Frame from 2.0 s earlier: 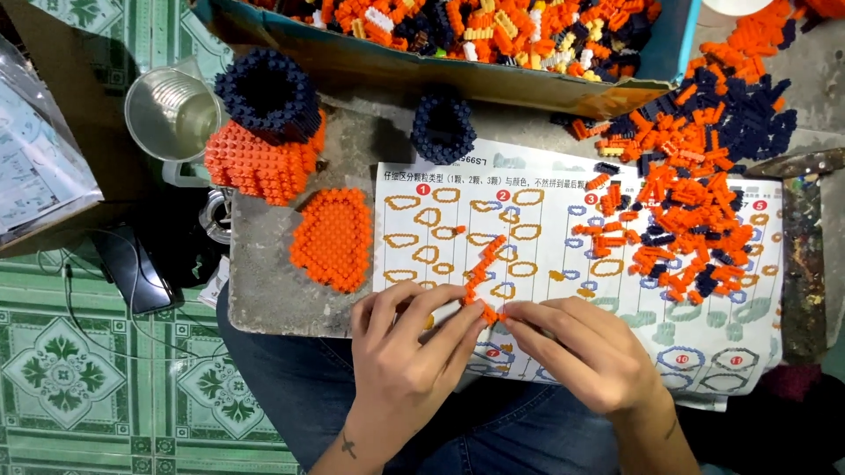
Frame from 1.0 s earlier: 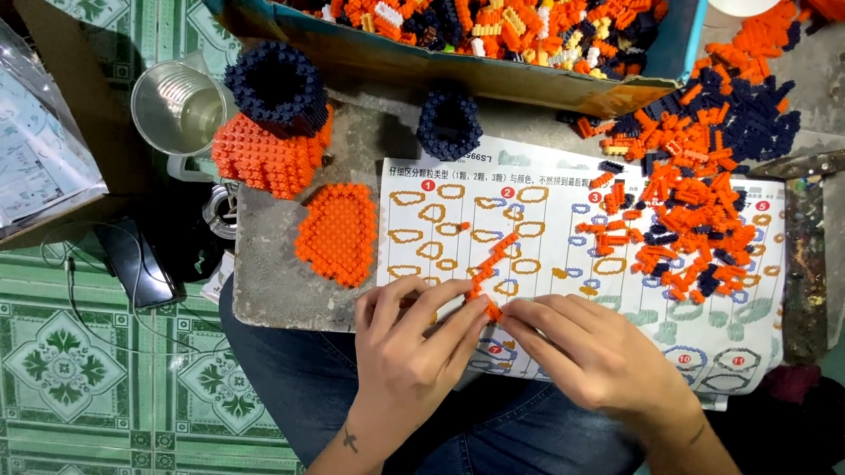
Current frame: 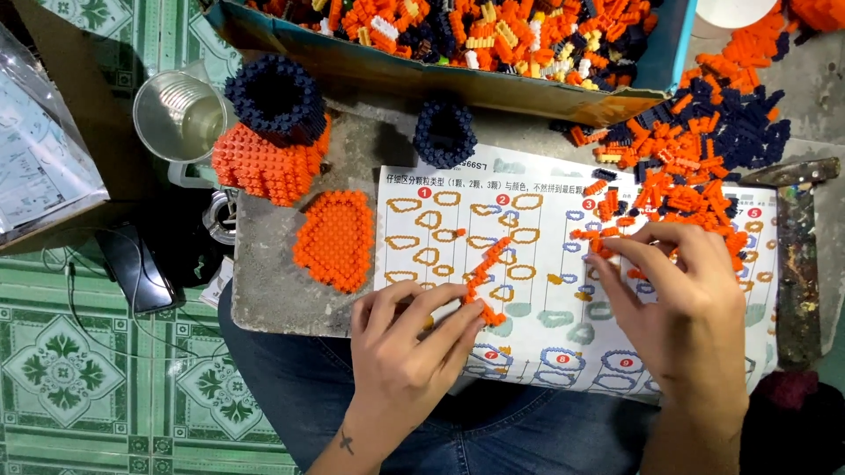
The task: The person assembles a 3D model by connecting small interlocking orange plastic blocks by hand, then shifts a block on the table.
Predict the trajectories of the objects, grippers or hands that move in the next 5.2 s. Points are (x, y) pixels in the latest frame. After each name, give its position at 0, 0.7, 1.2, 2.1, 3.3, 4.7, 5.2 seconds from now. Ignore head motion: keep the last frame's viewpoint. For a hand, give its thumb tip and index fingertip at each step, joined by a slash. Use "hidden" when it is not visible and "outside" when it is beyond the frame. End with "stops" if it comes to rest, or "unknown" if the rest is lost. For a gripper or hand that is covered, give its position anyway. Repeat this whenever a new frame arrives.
small orange block: hidden (620, 231) (628, 231) hidden (507, 318) stops
right hand: (594, 262)/(610, 239) (621, 250)/(636, 229) (642, 245)/(644, 236) (514, 330)/(516, 317) (511, 333)/(516, 318) (508, 340)/(510, 324) (510, 346)/(510, 321)

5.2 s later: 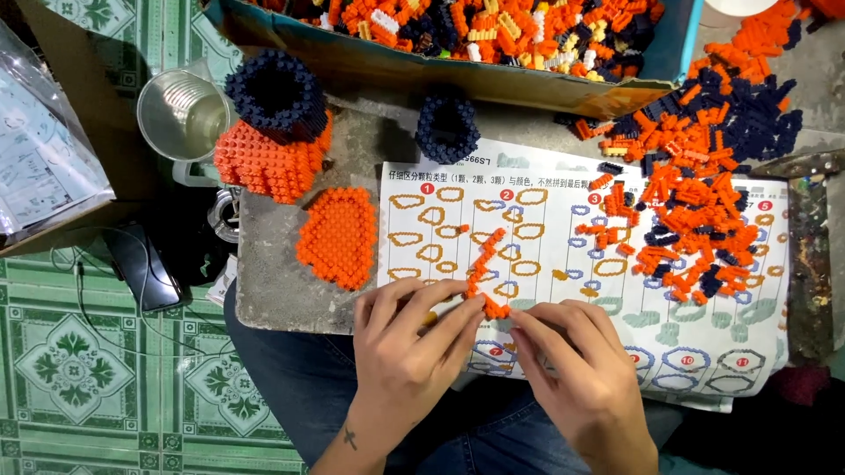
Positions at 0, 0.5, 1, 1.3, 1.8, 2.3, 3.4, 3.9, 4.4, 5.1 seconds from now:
curved chain of orange blocks: (477, 273) (478, 274) (489, 284) (492, 295) (465, 288) (468, 310) (450, 309) (415, 358) (414, 377) (433, 278)
small orange block: (508, 313) (512, 317) (528, 333) (536, 341) hidden hidden hidden hidden hidden hidden
small orange block: hidden hidden (594, 229) (614, 233) (541, 276) (478, 304) hidden hidden hidden hidden
left hand: (474, 319)/(477, 299) (474, 320)/(477, 301) (485, 340)/(487, 317) (502, 349)/(504, 319) (492, 316)/(503, 297) (471, 329)/(467, 299) (447, 329)/(444, 301) (416, 385)/(414, 341) (414, 398)/(410, 355) (390, 327)/(391, 310)
right hand: (515, 342)/(516, 317) (521, 344)/(518, 324) (609, 250)/(615, 214) (617, 245)/(632, 229) (538, 297)/(552, 262) (482, 318)/(480, 294) (461, 315)/(459, 296) (429, 359)/(424, 336) (429, 370)/(424, 354) (468, 326)/(481, 313)

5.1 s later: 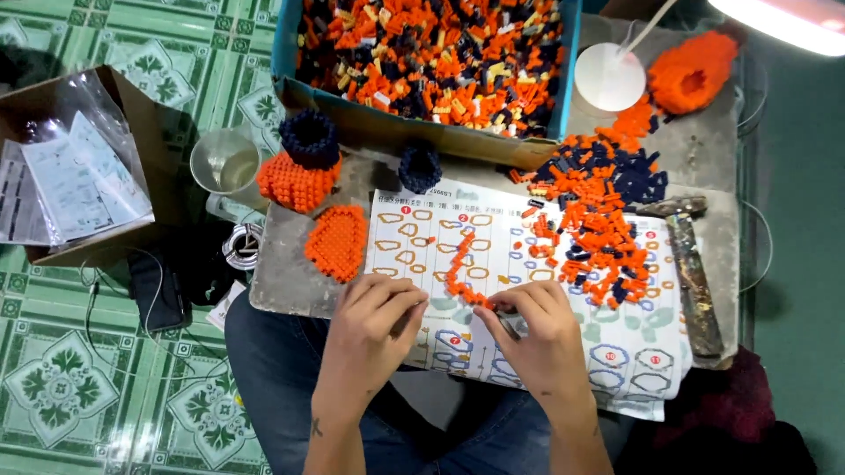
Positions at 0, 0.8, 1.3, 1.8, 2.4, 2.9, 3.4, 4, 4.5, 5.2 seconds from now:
curved chain of orange blocks: (453, 274) (424, 314) (443, 289) (439, 289) (437, 296) (442, 296) (448, 295) stops
tiny orange block: hidden hidden hidden (587, 272) (543, 300) (503, 325) (526, 310) (549, 295) (556, 289) (556, 289)
left hand: (418, 310)/(421, 295) (420, 313)/(420, 300) (430, 313)/(433, 300) (444, 331)/(445, 308) (459, 343)/(453, 314) (464, 338)/(454, 309) (441, 356)/(439, 349) (409, 372)/(391, 387) (394, 345)/(376, 371) (394, 344)/(378, 367)
right hand: (479, 316)/(490, 304) (462, 336)/(472, 324) (466, 331)/(485, 321) (581, 284)/(594, 268) (511, 323)/(512, 308) (505, 331)/(505, 315) (509, 323)/(512, 310) (554, 305)/(556, 292) (472, 345)/(482, 318) (481, 353)/(491, 325)

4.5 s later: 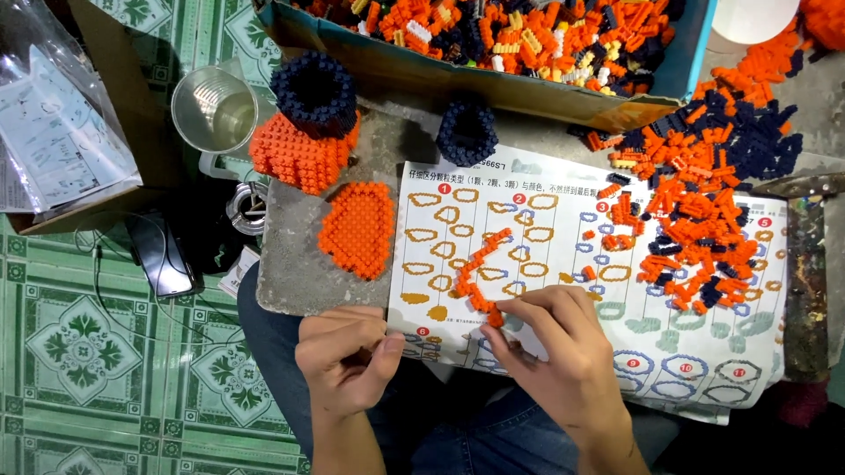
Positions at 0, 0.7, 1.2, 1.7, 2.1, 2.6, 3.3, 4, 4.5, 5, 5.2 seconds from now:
tiny orange block: (588, 273) (588, 273) (588, 273) (588, 273) (582, 270) (633, 267) hidden hidden hidden hidden hidden
left hand: (401, 336)/(381, 364) (400, 335)/(384, 360) (408, 331)/(390, 357) (431, 338)/(420, 343) (463, 331)/(462, 325) (482, 323)/(482, 309) (484, 331)/(480, 319) (490, 324)/(481, 316) stops
right hand: (489, 332)/(500, 304) (498, 339)/(511, 311) (498, 334)/(511, 314) (553, 303)/(570, 293) (579, 286)/(593, 265) (645, 269)/(656, 252) (615, 215)/(621, 198) (536, 308)/(531, 288) (531, 317)/(518, 295) (517, 329)/(508, 309) (518, 329)/(507, 308)

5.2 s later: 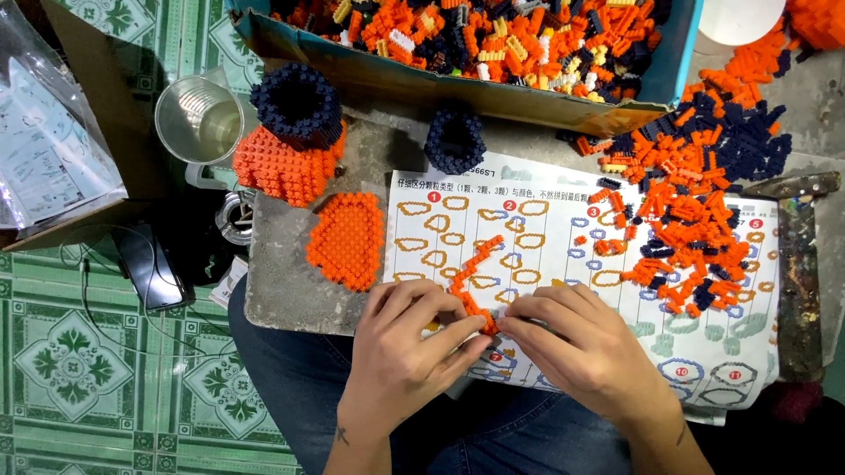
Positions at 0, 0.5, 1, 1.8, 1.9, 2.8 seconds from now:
right hand: (513, 340)/(501, 320) (514, 349)/(501, 324) (519, 348)/(502, 324) (597, 263)/(603, 242) (596, 278)/(600, 265) (549, 329)/(548, 309)

